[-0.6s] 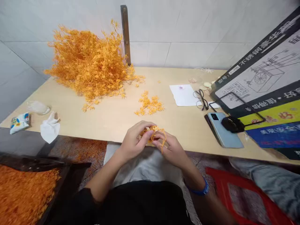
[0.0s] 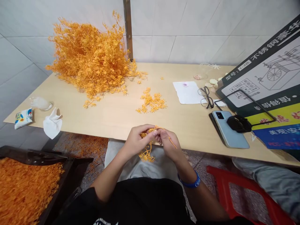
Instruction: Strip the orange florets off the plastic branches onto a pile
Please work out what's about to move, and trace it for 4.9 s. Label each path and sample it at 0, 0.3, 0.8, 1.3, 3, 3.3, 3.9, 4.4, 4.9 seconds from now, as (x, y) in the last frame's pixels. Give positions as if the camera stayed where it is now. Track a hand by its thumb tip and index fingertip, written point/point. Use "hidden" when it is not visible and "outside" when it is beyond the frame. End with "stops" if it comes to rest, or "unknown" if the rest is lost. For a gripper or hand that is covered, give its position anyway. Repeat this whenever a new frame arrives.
orange plastic floret branch: (151, 139) (145, 140) (141, 140) (146, 140) (120, 175) (126, 161) (146, 143) (145, 139) (149, 142)
left hand: (156, 132)/(158, 132) (140, 120)/(142, 132) (136, 120)/(138, 131) (145, 128)/(145, 133) unknown
right hand: (161, 129)/(156, 140) (168, 137)/(162, 147) (161, 140)/(154, 148) (147, 135)/(146, 143) (122, 168)/(128, 176) (130, 157)/(131, 159) (154, 140)/(152, 141) (144, 144)/(145, 142) (147, 140)/(157, 149)

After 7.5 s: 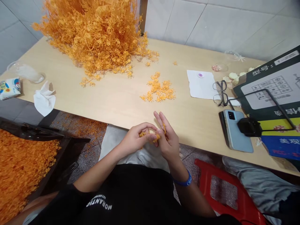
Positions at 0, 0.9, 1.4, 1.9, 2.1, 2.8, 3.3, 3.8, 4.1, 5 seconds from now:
orange plastic floret branch: (156, 134) (135, 142) (141, 146) (144, 136) (145, 135) (131, 155) (125, 145) (121, 143) (119, 143) (127, 143)
left hand: (158, 133)/(157, 128) (145, 122)/(142, 130) (105, 105)/(108, 111) (144, 134)/(137, 137) (146, 133)/(139, 142) (105, 116)/(106, 125) (46, 128)/(65, 126) (87, 171)/(86, 169) (103, 147)/(109, 143) (131, 145)/(130, 142)
right hand: (158, 129)/(159, 112) (138, 138)/(148, 147) (143, 144)/(154, 153) (143, 139)/(151, 149) (137, 146)/(142, 144) (130, 154)/(140, 163) (124, 146)/(132, 155) (119, 146)/(127, 152) (119, 145)/(127, 155) (129, 144)/(133, 150)

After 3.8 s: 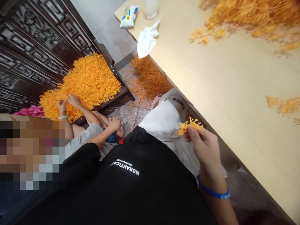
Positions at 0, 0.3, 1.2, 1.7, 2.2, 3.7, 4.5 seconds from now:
orange plastic floret branch: (190, 127) (186, 125) (191, 130) (202, 141) (210, 138) (204, 159) (225, 177)
left hand: (131, 120)/(130, 117) (163, 115)/(166, 115) (196, 136)/(195, 132) (215, 128)/(202, 134) (223, 135)/(208, 137) (229, 149)/(204, 151) (214, 139)/(191, 142)
right hand: (188, 128)/(186, 139) (187, 127)/(185, 141) (194, 134)/(190, 142) (212, 143)/(196, 147) (207, 139)/(202, 147) (187, 152)/(188, 156) (226, 168)/(211, 183)

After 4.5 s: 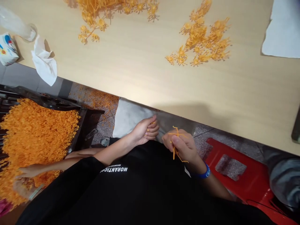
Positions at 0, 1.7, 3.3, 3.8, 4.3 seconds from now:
orange plastic floret branch: hidden hidden (157, 59) (149, 26) (150, 28)
left hand: (159, 115)/(149, 129) (106, 117)/(108, 121) unknown
right hand: (171, 137)/(173, 154) outside (165, 89)/(174, 97) outside outside/(165, 5)

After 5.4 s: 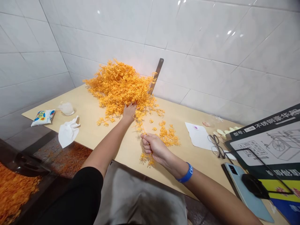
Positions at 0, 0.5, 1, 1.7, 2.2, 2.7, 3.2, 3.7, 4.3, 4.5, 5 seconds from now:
orange plastic floret branch: (145, 142) (167, 149) (178, 110) (179, 123) (180, 125) (171, 128) (174, 126) (185, 123) (173, 128) (172, 129) (176, 127)
left hand: (136, 111)/(138, 105) (138, 110)/(137, 102) (138, 117)/(138, 103) (172, 120)/(173, 112) (176, 131)/(172, 126) (169, 123)/(171, 122) (157, 122)/(160, 122) (160, 120)/(163, 114) (166, 115)/(163, 120) (162, 112)/(160, 118) (161, 117)/(161, 117)
right hand: (142, 136)/(143, 136) (167, 146)/(160, 146) (178, 123)/(176, 129) (186, 126)/(181, 128) (191, 125)/(186, 122) (178, 132)/(174, 117) (184, 132)/(175, 125) (192, 130)/(185, 123) (179, 132)/(171, 128) (177, 134)/(169, 130) (182, 134)/(174, 127)

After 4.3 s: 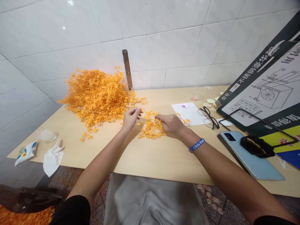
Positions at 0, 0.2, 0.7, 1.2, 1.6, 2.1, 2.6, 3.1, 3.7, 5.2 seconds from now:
orange plastic floret branch: (157, 117) (156, 119) (159, 115) (156, 115) (152, 117) (154, 118) (157, 122) (157, 120) (155, 125) (160, 115)
left hand: (140, 108)/(141, 113) (136, 107)/(137, 113) (139, 111)/(140, 111) (138, 109)/(141, 108) (149, 117)/(149, 113) (149, 118)/(151, 114) (119, 102)/(122, 108) (132, 109)/(136, 104) (125, 103)/(125, 107) (160, 129)/(146, 131)
right hand: (162, 120)/(154, 118) (160, 123)/(152, 121) (165, 121)/(155, 117) (163, 120)/(153, 112) (159, 121)/(150, 114) (156, 121)/(154, 121) (158, 124)/(163, 130) (158, 120)/(158, 124) (159, 129)/(160, 133) (167, 107)/(166, 110)

